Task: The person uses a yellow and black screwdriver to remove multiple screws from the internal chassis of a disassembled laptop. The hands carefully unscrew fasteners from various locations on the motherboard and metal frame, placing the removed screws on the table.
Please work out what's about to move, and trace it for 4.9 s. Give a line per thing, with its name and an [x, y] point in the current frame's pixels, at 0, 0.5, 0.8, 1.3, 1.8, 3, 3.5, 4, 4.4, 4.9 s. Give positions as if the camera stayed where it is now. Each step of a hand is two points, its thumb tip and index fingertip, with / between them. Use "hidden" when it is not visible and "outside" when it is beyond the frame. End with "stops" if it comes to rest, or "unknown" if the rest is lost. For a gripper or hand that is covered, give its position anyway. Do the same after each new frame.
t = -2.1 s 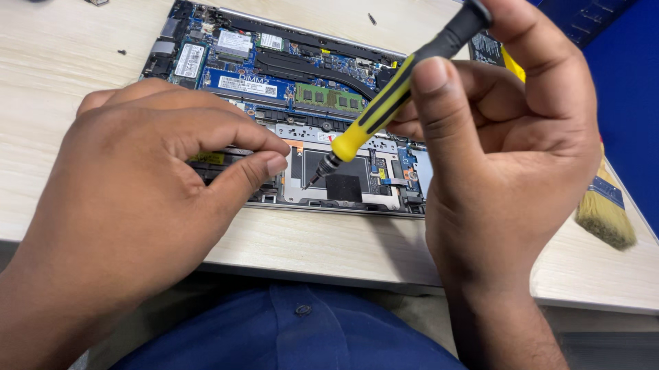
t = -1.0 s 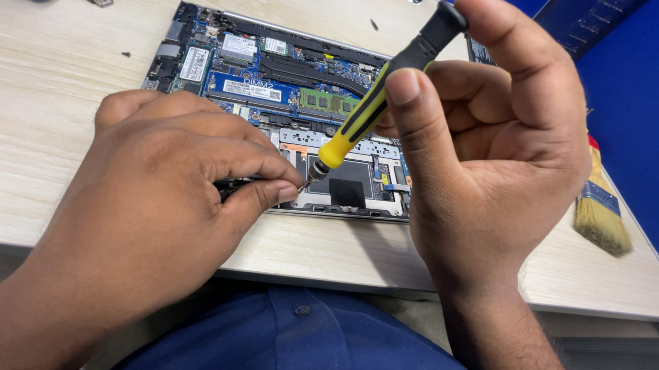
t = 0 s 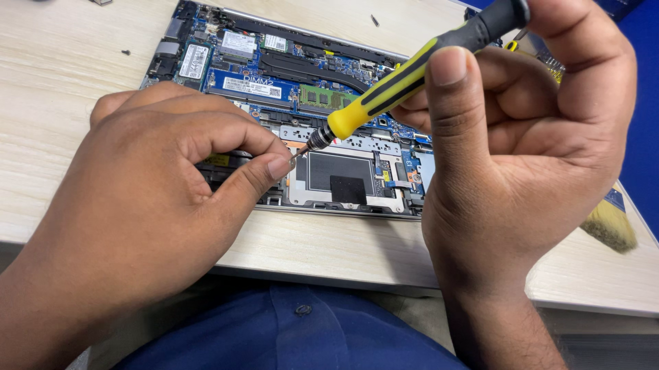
yellow and black screwdriver: [404, 82] [406, 83] [407, 82] [403, 84] [404, 78] [410, 68] [389, 99] [362, 107] [355, 107] [351, 109]
small metal screw: [292, 158] [293, 157] [292, 154] [286, 151] [280, 138] [285, 142] [309, 192] [294, 205] stops
left hand: [278, 163]/[269, 169] [276, 157]/[265, 165] [277, 155]/[264, 159] [277, 149]/[261, 157] [275, 143]/[258, 142] [278, 147]/[263, 143] [268, 168]/[271, 161] [280, 185]/[270, 178] [281, 183]/[270, 175] [281, 183]/[271, 173]
right hand: [454, 82]/[522, 33] [456, 77]/[521, 32] [458, 76]/[523, 35] [443, 75]/[521, 38] [425, 82]/[541, 27] [413, 71]/outside [390, 108]/[511, 12] [358, 120]/[456, 14] [352, 123]/[448, 14] [346, 124]/[443, 22]

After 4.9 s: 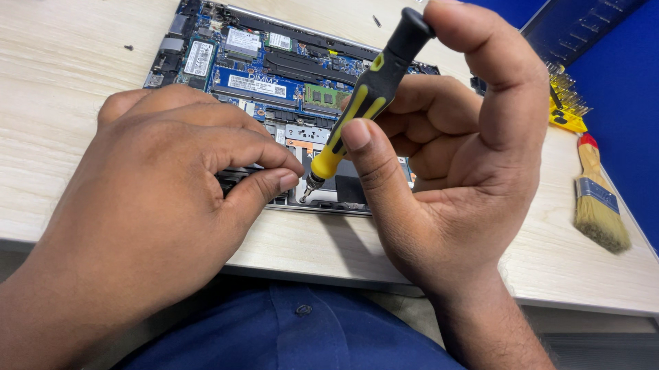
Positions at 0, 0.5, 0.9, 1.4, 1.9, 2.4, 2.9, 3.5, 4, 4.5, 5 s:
left hand: [286, 180]/[276, 169] [291, 190]/[281, 179] [294, 192]/[283, 179] [296, 190]/[283, 176] [296, 188]/[286, 178] [294, 189]/[284, 176] [297, 188]/[290, 180] [294, 176]/[295, 163] [297, 174]/[302, 166] [294, 170]/[299, 168] [293, 169]/[298, 167]
right hand: [355, 121]/[455, 21] [350, 127]/[450, 18] [353, 125]/[446, 20] [343, 128]/[454, 23] [334, 135]/[450, 11] [332, 138]/[419, 14] [330, 137]/[417, 8] [324, 118]/[427, 7] [342, 111]/[430, 39] [359, 116]/[434, 54] [344, 95]/[439, 41]

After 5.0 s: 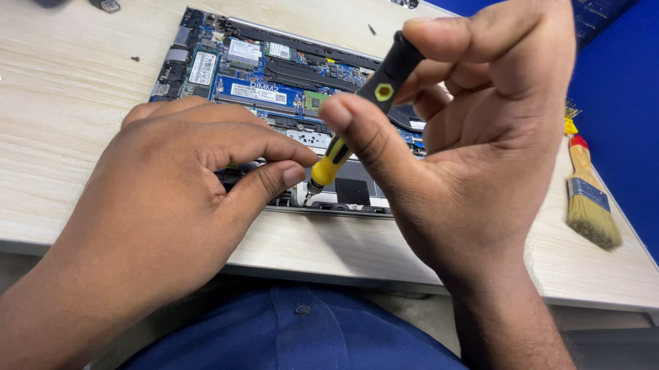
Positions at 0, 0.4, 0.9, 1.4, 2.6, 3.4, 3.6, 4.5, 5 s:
yellow and black screwdriver: [360, 115] [354, 107] [347, 111] [347, 109] [23, 56] outside outside [437, 95] [441, 97]
small metal screw: hidden hidden hidden hidden outside outside outside [314, 81] [301, 81]
left hand: [294, 170]/[297, 169] [295, 171]/[299, 168] [295, 172]/[299, 169] [292, 173]/[297, 168] [27, 188]/[27, 180] [10, 209]/outside [4, 209]/outside [287, 83]/[276, 78] [307, 106]/[304, 95]
right hand: [343, 97]/[433, 44] [344, 106]/[429, 45] [351, 113]/[422, 51] [351, 100]/[413, 29] [72, 73]/[100, 39] [6, 100]/[21, 65] outside/[7, 60] [505, 91]/[526, 82] [508, 101]/[523, 96]

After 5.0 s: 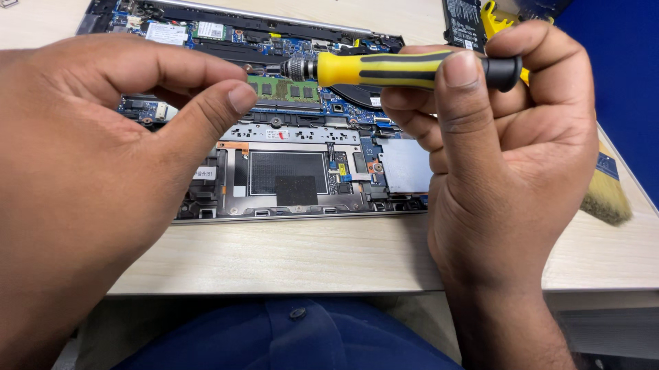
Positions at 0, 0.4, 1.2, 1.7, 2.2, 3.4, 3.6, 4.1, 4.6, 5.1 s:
yellow and black screwdriver: [389, 70] [380, 75] [381, 82] [386, 83] [385, 76] [410, 55] [408, 55] [403, 33] [409, 30] [481, 42]
small metal screw: [249, 69] [251, 75] [245, 85] [254, 92] [259, 98] [264, 106] [263, 106] [269, 102] [274, 98] [368, 106]
left hand: [231, 98]/[235, 85] [236, 80]/[234, 80] [222, 94]/[233, 86] [224, 98]/[231, 92] [242, 99]/[229, 87] [246, 105]/[229, 100] [243, 103]/[228, 98] [249, 101]/[232, 98] [250, 100]/[234, 90] [259, 124]/[248, 114]
right hand: [466, 64]/[488, 57] [453, 74]/[475, 65] [462, 79]/[486, 61] [465, 77]/[487, 63] [458, 69]/[463, 41] [394, 61]/outside [395, 61]/outside [439, 43]/outside [447, 67]/outside [521, 56]/[536, 29]

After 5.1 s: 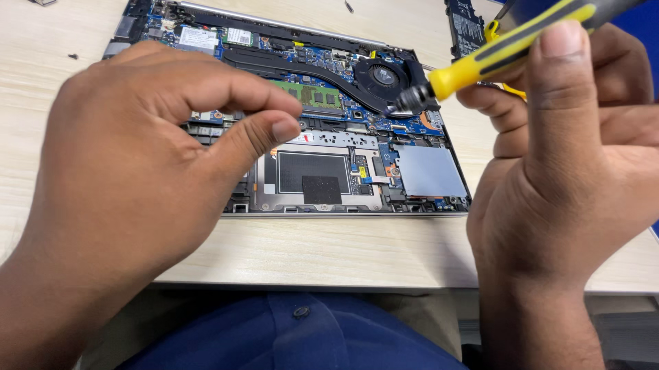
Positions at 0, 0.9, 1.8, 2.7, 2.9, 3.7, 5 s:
yellow and black screwdriver: [510, 49] [454, 73] [436, 72] [443, 72] [437, 69] [432, 64] [427, 74]
small metal screw: [389, 108] [379, 148] [368, 148] [371, 150] [365, 152] [370, 155] [364, 160]
left hand: [289, 122]/[278, 112] [324, 208]/[311, 178] [324, 214]/[298, 190] [327, 217]/[308, 193] [327, 219]/[305, 196] [331, 220]/[303, 197] [331, 223]/[305, 198]
right hand: [550, 64]/[563, 39] [483, 104]/[575, 20] [456, 113]/[525, 37] [451, 116]/[529, 43] [439, 108]/[512, 28] [451, 65]/[510, 3] [444, 62]/[505, 29]

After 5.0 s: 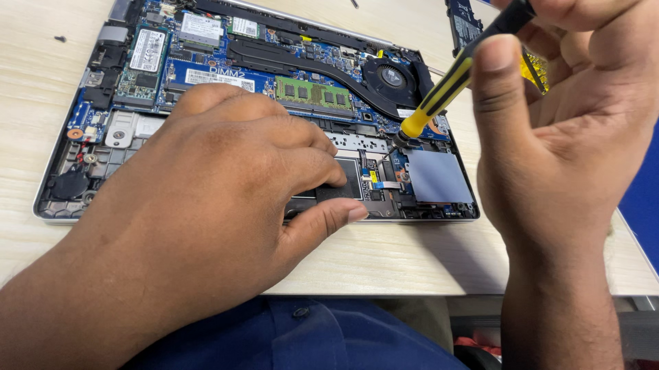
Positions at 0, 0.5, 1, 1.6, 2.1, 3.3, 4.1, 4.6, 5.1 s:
yellow and black screwdriver: [456, 76] [463, 83] [456, 78] [453, 71] outside outside [358, 38] [410, 83] [411, 73]
small metal screw: hidden hidden hidden hidden outside outside [213, 52] [301, 86] [289, 81]
left hand: [357, 219]/[326, 192] [356, 217]/[331, 192] [357, 219]/[329, 192] [343, 224]/[323, 188] [126, 192]/[104, 155] [64, 264]/[36, 248] [65, 56]/[82, 55] [290, 84]/[278, 71] [277, 94]/[266, 77]
right hand: [475, 66]/[538, 38] [467, 67]/[546, 32] [475, 64]/[536, 31] [463, 97]/[530, 31] outside outside [442, 19]/outside [499, 70]/[514, 54] [501, 58]/[517, 45]

